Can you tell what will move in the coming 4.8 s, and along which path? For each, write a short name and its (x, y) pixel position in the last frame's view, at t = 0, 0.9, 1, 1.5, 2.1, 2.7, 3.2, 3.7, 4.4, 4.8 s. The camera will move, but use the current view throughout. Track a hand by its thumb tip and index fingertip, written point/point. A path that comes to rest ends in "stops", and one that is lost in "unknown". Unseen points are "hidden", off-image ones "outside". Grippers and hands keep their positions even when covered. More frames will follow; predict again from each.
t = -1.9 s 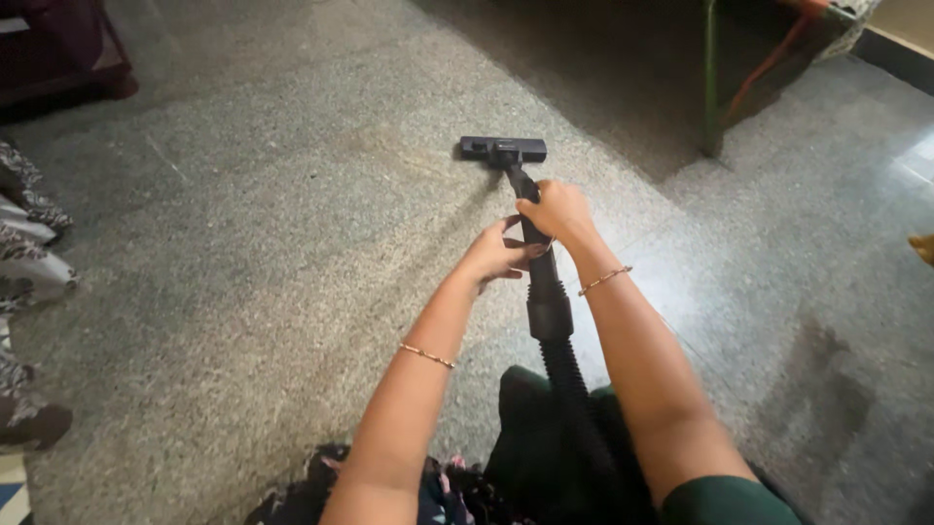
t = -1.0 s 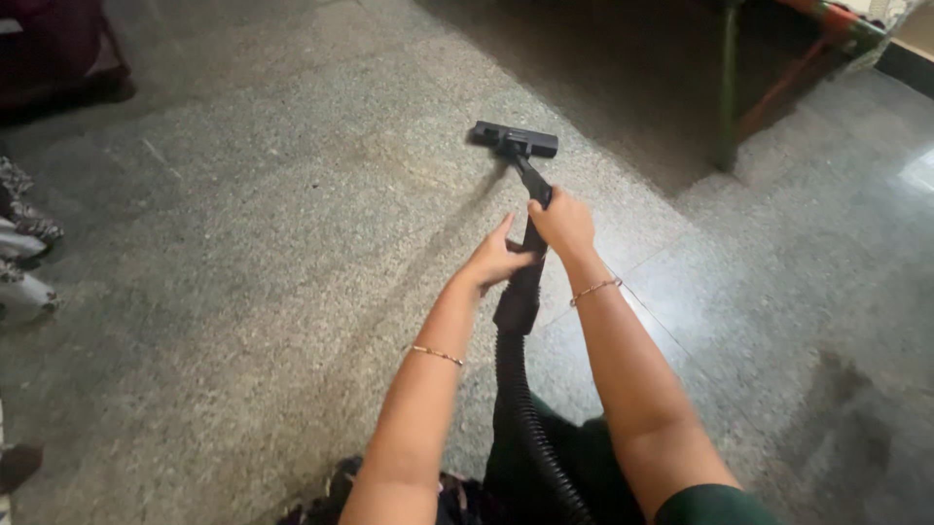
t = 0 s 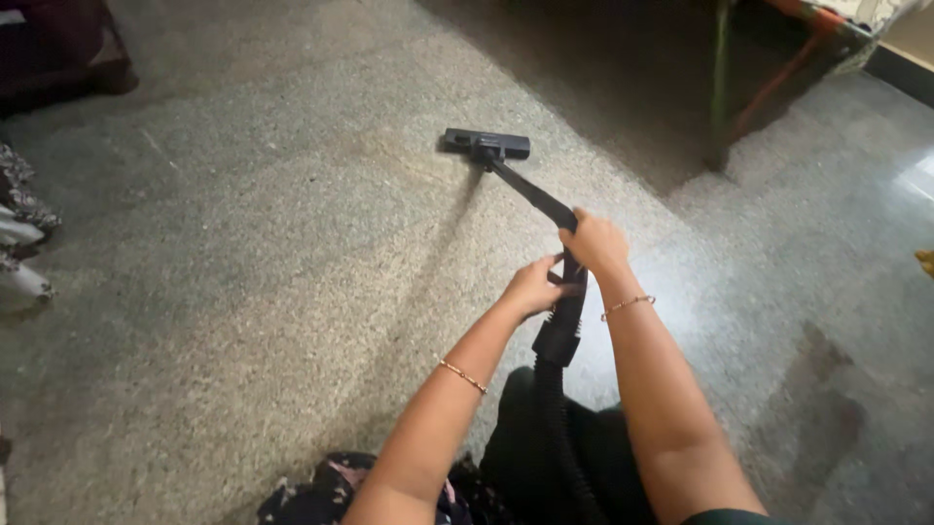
black vacuum wand with floor nozzle and hose: (574, 260) (591, 267) (600, 278) (533, 277) (468, 236) (546, 266) (571, 261) (560, 222) (598, 258) (620, 276)
left hand: (579, 293)/(563, 252) (594, 289)/(559, 225) (604, 304)/(561, 227) (542, 300)/(519, 229) (481, 272)/(461, 233) (555, 307)/(550, 271) (583, 305)/(571, 256) (561, 278)/(537, 244) (594, 340)/(586, 285) (614, 351)/(608, 296)
right hand: (561, 232)/(573, 213) (574, 251)/(590, 235) (580, 265)/(596, 242) (513, 265)/(533, 240) (459, 225)/(478, 202) (531, 229)/(547, 232) (560, 234)/(566, 225) (556, 199)/(576, 188) (595, 222)/(609, 228) (611, 247)/(630, 229)

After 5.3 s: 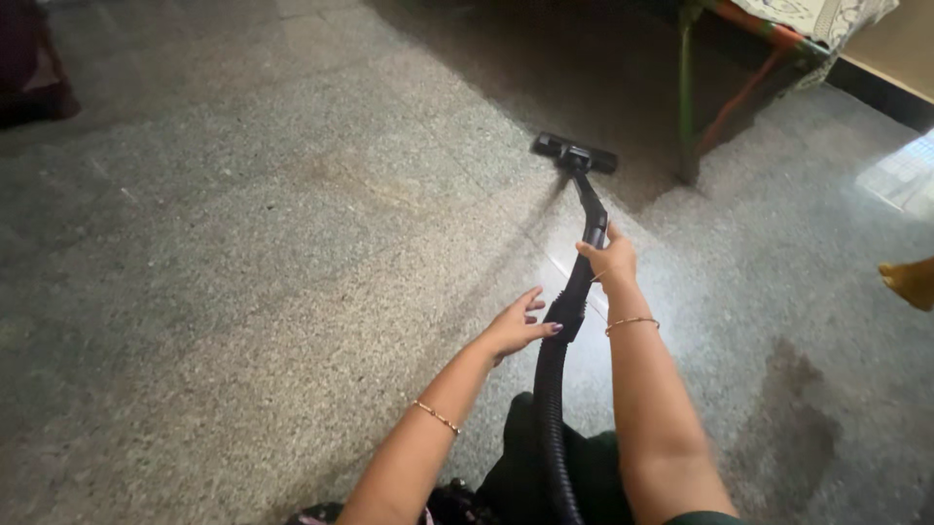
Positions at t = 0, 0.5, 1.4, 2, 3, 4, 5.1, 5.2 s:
black vacuum wand with floor nozzle and hose: (587, 262) (568, 271) (537, 312) (610, 279) (480, 291) (712, 311) (584, 295) (629, 297)
left hand: (557, 330)/(537, 288) (559, 322)/(519, 277) (505, 397)/(506, 343) (549, 336)/(538, 291) (454, 376)/(451, 305) (569, 362)/(558, 309) (547, 378)/(541, 303) (589, 377)/(582, 300)
right hand: (578, 251)/(601, 228) (564, 250)/(595, 222) (541, 278)/(549, 272) (613, 251)/(623, 233) (493, 257)/(498, 256) (711, 291)/(742, 279) (593, 270)/(604, 255) (636, 278)/(654, 259)

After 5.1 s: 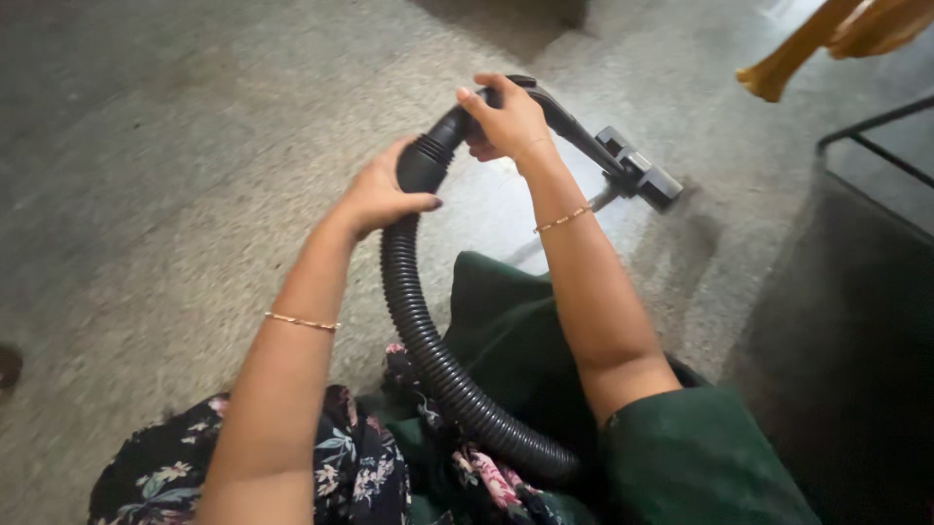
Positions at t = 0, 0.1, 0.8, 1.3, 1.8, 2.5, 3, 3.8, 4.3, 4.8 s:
black vacuum wand with floor nozzle and hose: (458, 121) (505, 119) (695, 171) (534, 113) (500, 166) (697, 198) (634, 145) (667, 143) (657, 140) (544, 132)
left hand: (436, 205)/(421, 138) (478, 202)/(464, 133) (584, 223)/(581, 165) (517, 180)/(500, 127) (474, 224)/(476, 166) (516, 221)/(511, 174) (525, 191)/(513, 150) (516, 206)/(507, 169) (502, 198)/(491, 165) (471, 180)/(455, 138)
right hand: (461, 93)/(476, 80) (507, 97)/(526, 80) (687, 152)/(736, 136) (524, 115)/(568, 71) (506, 142)/(523, 138) (709, 172)/(748, 161) (627, 129)/(665, 125) (667, 126)/(684, 128) (652, 117)/(691, 107) (526, 114)/(538, 89)

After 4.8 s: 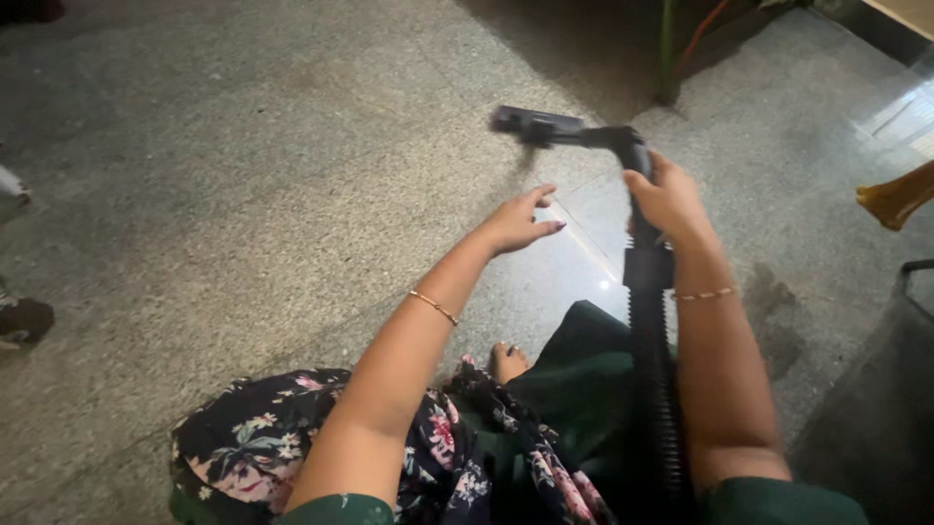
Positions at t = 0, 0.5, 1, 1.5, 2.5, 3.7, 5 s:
black vacuum wand with floor nozzle and hose: (642, 197) (462, 146) (380, 166) (386, 162) (369, 133) (362, 188) (430, 244)
left hand: (560, 226)/(551, 186) (451, 146)/(461, 146) (370, 179)/(379, 171) (379, 162)/(348, 131) (388, 156)/(346, 108) (340, 150)/(337, 151) (385, 210)/(393, 214)
right hand: (630, 178)/(643, 157) (448, 132)/(453, 114) (365, 148)/(381, 117) (360, 126)/(378, 97) (368, 106)/(377, 104) (337, 177)/(351, 168) (403, 248)/(401, 210)

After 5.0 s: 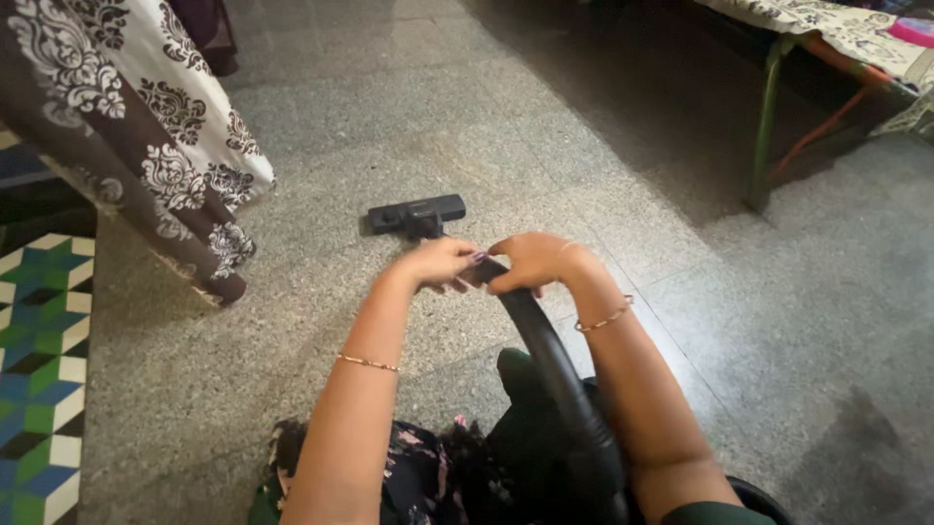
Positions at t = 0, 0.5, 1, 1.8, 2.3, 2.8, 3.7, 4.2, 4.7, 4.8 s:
black vacuum wand with floor nozzle and hose: (514, 295) (470, 241) (471, 248) (508, 284) (464, 239) (483, 252) (486, 253) (448, 241) (494, 244) (511, 252)
left hand: (478, 258)/(482, 263) (450, 204)/(450, 198) (449, 206)/(452, 201) (470, 235)/(476, 240) (444, 216)/(441, 199) (454, 214)/(452, 202) (460, 219)/(449, 209) (432, 208)/(424, 196) (470, 211)/(463, 204) (481, 213)/(472, 208)
right hand: (494, 293)/(494, 260) (450, 229)/(459, 214) (451, 222)/(456, 212) (487, 276)/(476, 238) (446, 227)/(445, 199) (458, 238)/(459, 208) (471, 237)/(470, 213) (433, 212)/(438, 195) (475, 223)/(481, 208) (493, 230)/(497, 217)

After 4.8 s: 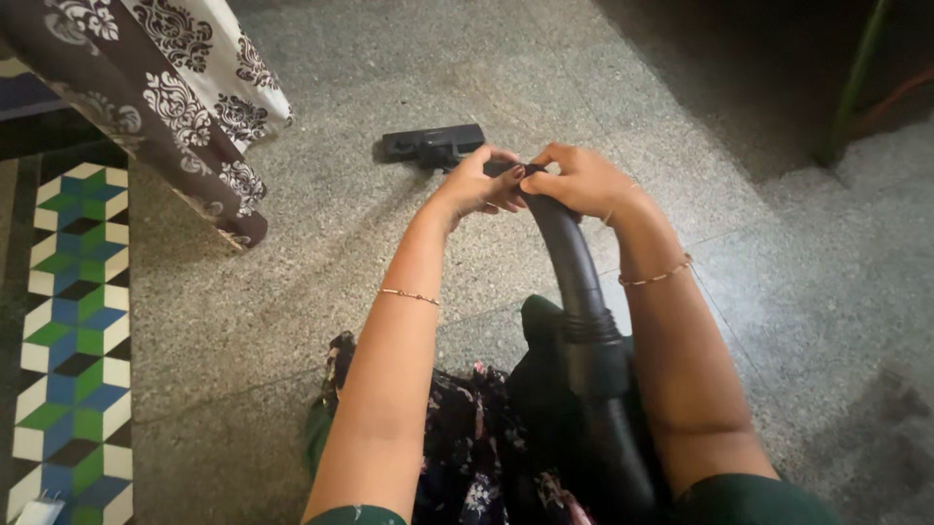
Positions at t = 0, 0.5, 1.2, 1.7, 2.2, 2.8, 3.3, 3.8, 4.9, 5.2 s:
black vacuum wand with floor nozzle and hose: (550, 213) (511, 203) (489, 188) (535, 244) (482, 203) (492, 192) (584, 226) (506, 193) (559, 223) (517, 207)
left hand: (521, 169)/(511, 162) (486, 156)/(473, 140) (475, 169)/(448, 138) (496, 204)/(507, 192) (454, 161)/(448, 141) (467, 160)/(458, 138) (535, 176)/(528, 174) (480, 169)/(462, 146) (510, 183)/(511, 175) (476, 167)/(465, 149)
right hand: (532, 188)/(538, 173) (490, 173)/(498, 150) (476, 149)/(487, 138) (512, 225)/(516, 197) (456, 177)/(461, 149) (473, 157)/(482, 140) (561, 196)/(558, 177) (486, 156)/(492, 138) (538, 198)/(525, 176) (490, 179)/(487, 156)

